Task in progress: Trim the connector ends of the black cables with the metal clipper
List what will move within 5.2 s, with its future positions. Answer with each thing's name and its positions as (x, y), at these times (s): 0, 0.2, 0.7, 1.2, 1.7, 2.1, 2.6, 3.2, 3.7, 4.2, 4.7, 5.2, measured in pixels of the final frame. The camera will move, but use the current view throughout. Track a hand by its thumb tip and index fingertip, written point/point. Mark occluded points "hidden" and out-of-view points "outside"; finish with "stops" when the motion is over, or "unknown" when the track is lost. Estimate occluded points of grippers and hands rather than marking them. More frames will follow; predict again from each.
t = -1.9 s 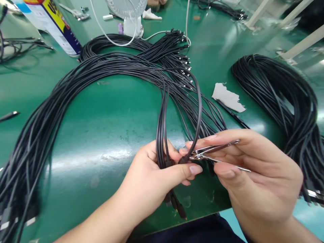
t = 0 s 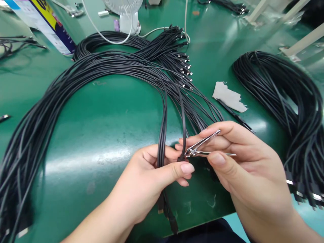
metal nail clipper: (200, 148) (201, 149) (202, 151) (218, 143) (206, 151) (197, 151) (196, 152) (198, 153) (205, 148) (228, 137) (188, 185) (211, 152)
handful of black cables: (164, 134) (164, 133) (164, 134) (167, 135) (161, 133) (161, 132) (161, 132) (162, 133) (166, 132) (162, 130) (172, 138) (195, 131)
left hand: (203, 170)/(189, 168) (203, 169)/(190, 168) (205, 173)/(193, 170) (202, 167)/(203, 163) (206, 174)/(179, 165) (199, 166)/(180, 165) (200, 166)/(183, 164) (199, 164)/(181, 163) (206, 171)/(188, 163) (173, 136)/(181, 127) (178, 135)/(195, 138) (243, 232)/(212, 204)
right hand: (204, 151)/(203, 138) (203, 152)/(204, 136) (199, 152)/(204, 142) (225, 143)/(224, 131) (209, 156)/(211, 141) (198, 158)/(202, 141) (194, 158)/(197, 140) (195, 158)/(200, 146) (210, 157)/(213, 135) (227, 140)/(222, 132) (192, 204)/(182, 181) (215, 160)/(211, 143)

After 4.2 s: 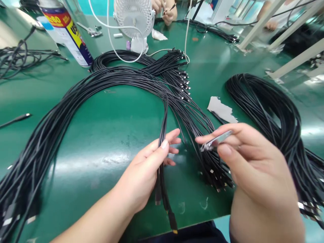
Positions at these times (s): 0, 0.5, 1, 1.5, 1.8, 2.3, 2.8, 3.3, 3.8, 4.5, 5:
metal nail clipper: (215, 142) (182, 176) (200, 151) (193, 162) (196, 163) (196, 159) (194, 162) (213, 147) (208, 152) stops
handful of black cables: (163, 134) (171, 140) (189, 135) (185, 133) (187, 136) (190, 132) (189, 131) (184, 126) (187, 128) stops
left hand: (172, 139)/(179, 133) (176, 138)/(190, 142) (222, 213)/(203, 200) (205, 181)/(194, 193) (201, 187)/(203, 196) (196, 178)/(202, 170) (192, 171)/(196, 187) (197, 165)/(195, 171) (196, 167)/(192, 182) (193, 165)/(191, 178) (194, 167)/(192, 181)
right hand: (214, 144)/(212, 139) (183, 189)/(177, 174) (203, 157)/(201, 145) (192, 174)/(191, 157) (200, 174)/(195, 155) (194, 169)/(193, 153) (192, 172)/(190, 154) (226, 156)/(218, 137) (217, 161)/(211, 140) (214, 162)/(214, 142) (213, 155)/(213, 146)

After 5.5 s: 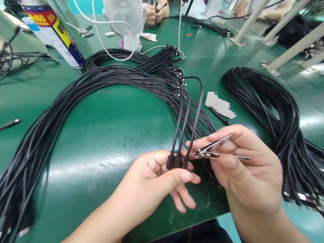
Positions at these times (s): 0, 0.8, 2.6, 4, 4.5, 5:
metal nail clipper: (211, 151) (201, 154) hidden (201, 146) (202, 148) (217, 140)
handful of black cables: (185, 125) (179, 124) (184, 127) (185, 128) (185, 129) (186, 132)
left hand: (202, 174)/(194, 172) (195, 171)/(190, 165) (194, 163)/(189, 165) (190, 166)/(190, 175) (191, 168)/(192, 175) (199, 165)/(198, 167)
right hand: (219, 157)/(216, 141) (203, 165)/(207, 144) unknown

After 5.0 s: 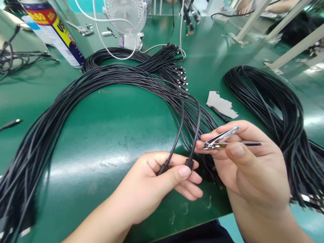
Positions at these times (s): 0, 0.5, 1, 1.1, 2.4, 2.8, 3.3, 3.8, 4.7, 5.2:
metal nail clipper: (220, 141) (204, 153) (203, 154) (203, 154) (222, 124) (213, 140) (196, 150) (197, 151) (213, 142) (194, 154)
handful of black cables: (188, 132) (182, 126) (183, 128) (182, 128) (184, 140) (183, 130) (183, 126) (186, 126) (190, 130) (180, 127)
left hand: (202, 166)/(200, 168) (196, 174)/(175, 169) (194, 168)/(174, 169) (194, 168)/(173, 169) (194, 175)/(200, 182) (198, 171)/(183, 161) (197, 170)/(178, 166) (196, 169)/(181, 166) (200, 167)/(195, 161) (200, 174)/(172, 166)
right hand: (228, 142)/(224, 133) (204, 164)/(208, 143) (203, 166)/(213, 145) (203, 166)/(214, 146) (210, 124)/(217, 121) (218, 142)/(217, 128) (199, 159)/(200, 142) (194, 159)/(198, 142) (215, 144)/(214, 135) (192, 160)/(198, 146)

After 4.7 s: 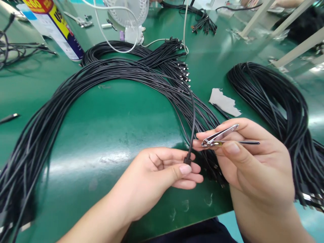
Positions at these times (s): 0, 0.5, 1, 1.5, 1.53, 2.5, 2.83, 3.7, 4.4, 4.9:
metal nail clipper: (219, 139) (199, 152) (198, 152) (199, 153) (199, 153) (227, 130) (164, 140) (191, 121) (193, 127) (192, 122)
handful of black cables: (193, 127) (183, 124) (188, 123) (187, 124) (187, 124) hidden hidden hidden hidden hidden
large bundle of black cables: (105, 71) (105, 71) (105, 71) (105, 71) (105, 71) (105, 71) (105, 71) hidden (75, 65) (96, 42)
left hand: (204, 165)/(199, 158) (204, 172)/(175, 163) (204, 169)/(178, 166) (204, 170)/(177, 165) (204, 170)/(178, 165) (165, 205)/(152, 167) (64, 146)/(46, 132) unknown
right hand: (221, 141)/(220, 132) (196, 158)/(203, 144) (193, 160)/(200, 145) (192, 157)/(200, 148) (193, 157)/(200, 148) (215, 134)/(214, 130) (163, 147)/(167, 134) (191, 115)/(187, 119) (191, 124)/(188, 122) (187, 117)/(190, 119)

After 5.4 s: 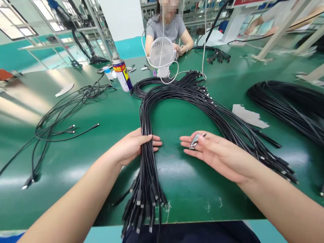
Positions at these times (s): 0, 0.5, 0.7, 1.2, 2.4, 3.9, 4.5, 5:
metal nail clipper: (195, 141) (158, 146) (160, 149) (156, 161) (163, 154) (171, 147) stops
left hand: (154, 135)/(154, 137) (155, 131)/(157, 135) (153, 134)/(153, 140) (159, 139)/(157, 141) (152, 176)/(143, 152) (161, 164)/(161, 165) (177, 172)/(170, 188) unknown
right hand: (196, 136)/(193, 138) (157, 144)/(158, 147) (158, 150)/(161, 150) (156, 152)/(154, 153) (163, 149)/(159, 152) (167, 138)/(165, 144) (165, 138)/(163, 147) (163, 140)/(162, 147)

